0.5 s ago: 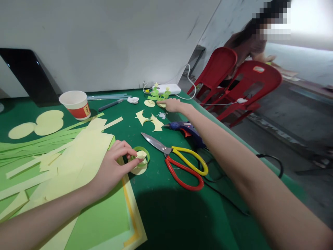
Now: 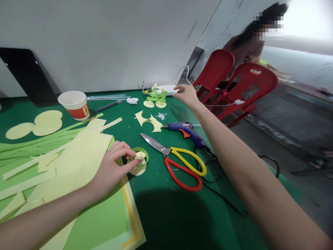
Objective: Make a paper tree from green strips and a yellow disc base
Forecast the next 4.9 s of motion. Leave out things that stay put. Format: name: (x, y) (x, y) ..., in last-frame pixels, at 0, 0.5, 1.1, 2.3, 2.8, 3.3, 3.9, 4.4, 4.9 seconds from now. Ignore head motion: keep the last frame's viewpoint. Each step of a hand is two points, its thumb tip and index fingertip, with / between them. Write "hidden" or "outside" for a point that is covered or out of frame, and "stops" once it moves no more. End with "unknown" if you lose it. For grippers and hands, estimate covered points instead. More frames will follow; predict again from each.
green paper tree with yellow disc base: (161, 99) (163, 100) (205, 119) (168, 88) (186, 92) (172, 93) (165, 97) (162, 100) (162, 100)
right hand: (172, 95)/(173, 91) (165, 89)/(167, 87) (197, 81)/(180, 81) (170, 87)/(166, 88) (180, 124)/(175, 129) (176, 81)/(177, 80) unknown

